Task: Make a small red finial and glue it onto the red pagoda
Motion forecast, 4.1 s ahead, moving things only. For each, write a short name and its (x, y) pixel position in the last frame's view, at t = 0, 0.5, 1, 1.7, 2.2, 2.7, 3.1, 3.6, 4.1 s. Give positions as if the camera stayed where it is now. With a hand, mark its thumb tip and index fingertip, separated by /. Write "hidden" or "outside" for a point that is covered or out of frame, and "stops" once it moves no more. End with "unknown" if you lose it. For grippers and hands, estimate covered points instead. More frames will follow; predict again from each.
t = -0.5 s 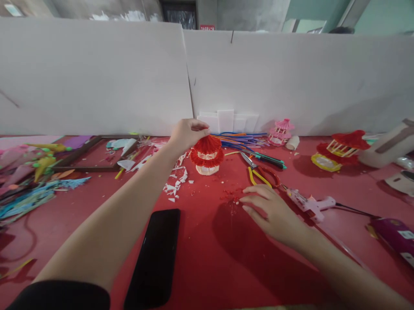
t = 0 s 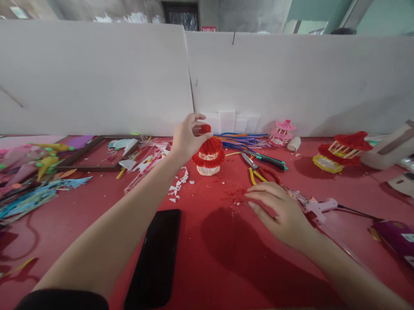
small red fuzzy finial: (206, 129) (238, 207) (239, 210) (238, 214) (241, 209) (237, 209) (236, 201) (237, 207) (238, 208)
left hand: (213, 137)/(208, 123) (245, 220)/(240, 201) (246, 222)/(239, 206) (246, 224)/(242, 209) (242, 215)/(243, 202) (244, 216)/(242, 206) (234, 198)/(237, 193) (243, 214)/(236, 204) (244, 213)/(235, 208)
right hand: (254, 203)/(246, 199) (247, 209)/(241, 202) (246, 216)/(243, 210) (245, 219)/(243, 216) (245, 215)/(244, 207) (246, 220)/(238, 215) (256, 194)/(257, 205) (241, 212)/(235, 200) (240, 218)/(239, 215)

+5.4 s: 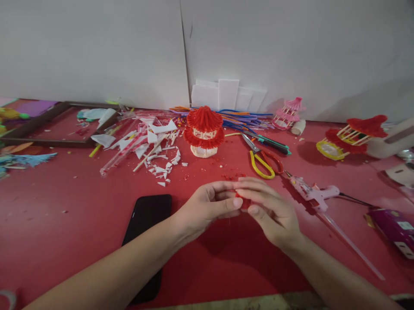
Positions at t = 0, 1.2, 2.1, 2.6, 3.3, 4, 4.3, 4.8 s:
small red fuzzy finial: (244, 202) (241, 197) (238, 193) (241, 195) (243, 195) (243, 199) (243, 196) (243, 194)
left hand: (247, 203)/(244, 188) (247, 205)/(241, 192) (242, 194)/(238, 185) (246, 201)/(242, 192) (244, 194)/(234, 189) (249, 199)/(233, 189) (244, 188)/(239, 188) (246, 196)/(245, 188)
right hand: (245, 207)/(238, 194) (250, 203)/(248, 195) (245, 201)/(236, 189) (243, 203)/(240, 190) (241, 203)/(238, 186) (241, 207)/(239, 191) (239, 206)/(239, 190) (244, 203)/(246, 195)

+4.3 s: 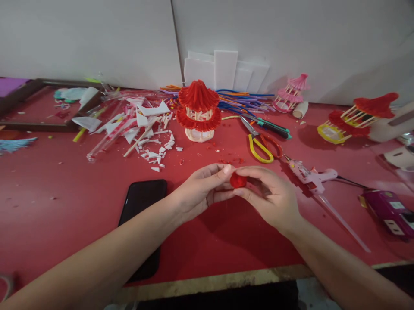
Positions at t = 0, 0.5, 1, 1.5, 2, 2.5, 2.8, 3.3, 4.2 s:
small red fuzzy finial: (238, 180) (238, 177) (241, 184) (238, 189) (239, 190) (240, 186) (238, 192) (238, 189) (240, 184)
left hand: (239, 172)/(235, 172) (242, 180)/(241, 171) (243, 185)/(243, 178) (243, 185)/(241, 180) (244, 186)/(241, 182) (242, 186)/(241, 179) (243, 191)/(241, 184) (245, 184)/(241, 186) (242, 177)/(239, 180)
right hand: (235, 190)/(235, 173) (240, 187)/(242, 179) (250, 185)/(248, 181) (247, 193)/(240, 192) (245, 196)/(245, 194) (246, 190)/(246, 185) (243, 195)/(245, 192) (241, 192)/(242, 183) (240, 188)/(236, 182)

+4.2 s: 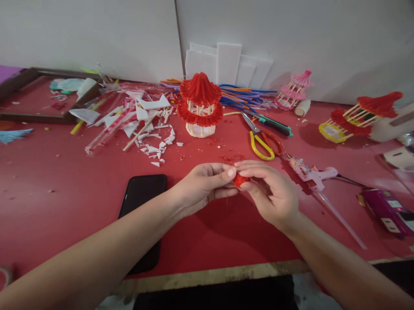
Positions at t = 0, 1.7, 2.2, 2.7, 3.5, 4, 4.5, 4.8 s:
small red fuzzy finial: (241, 180) (225, 159) (228, 157) stops
pink hot glue gun: (312, 174) (300, 178) hidden hidden (286, 170) stops
left hand: (243, 173)/(240, 176) (219, 158)/(225, 151) (231, 162)/(228, 150) (227, 154)/(224, 150) stops
right hand: (241, 184)/(238, 177) (319, 182)/(307, 176) unknown

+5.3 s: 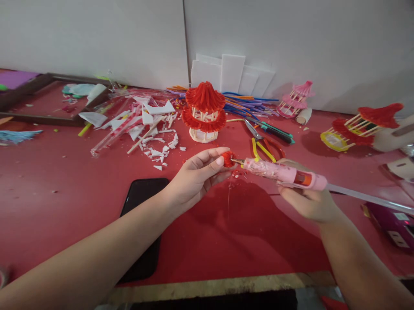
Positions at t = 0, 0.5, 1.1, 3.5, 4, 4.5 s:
pink hot glue gun: (283, 173) (290, 175) (289, 178) (300, 184) hidden hidden
left hand: (227, 160)/(227, 151) (229, 162)/(226, 155) (232, 165)/(230, 152) (235, 168)/(234, 156) stops
right hand: (281, 186)/(271, 178) (284, 186)/(282, 186) (285, 186)/(279, 181) (286, 189)/(283, 183) unknown

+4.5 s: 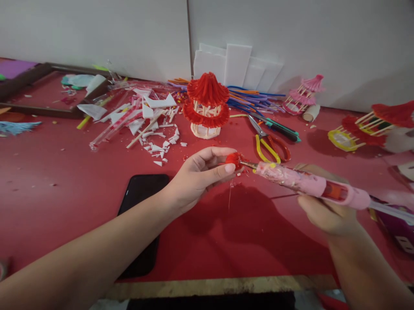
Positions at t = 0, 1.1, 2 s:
pink hot glue gun: hidden (303, 191) (313, 189)

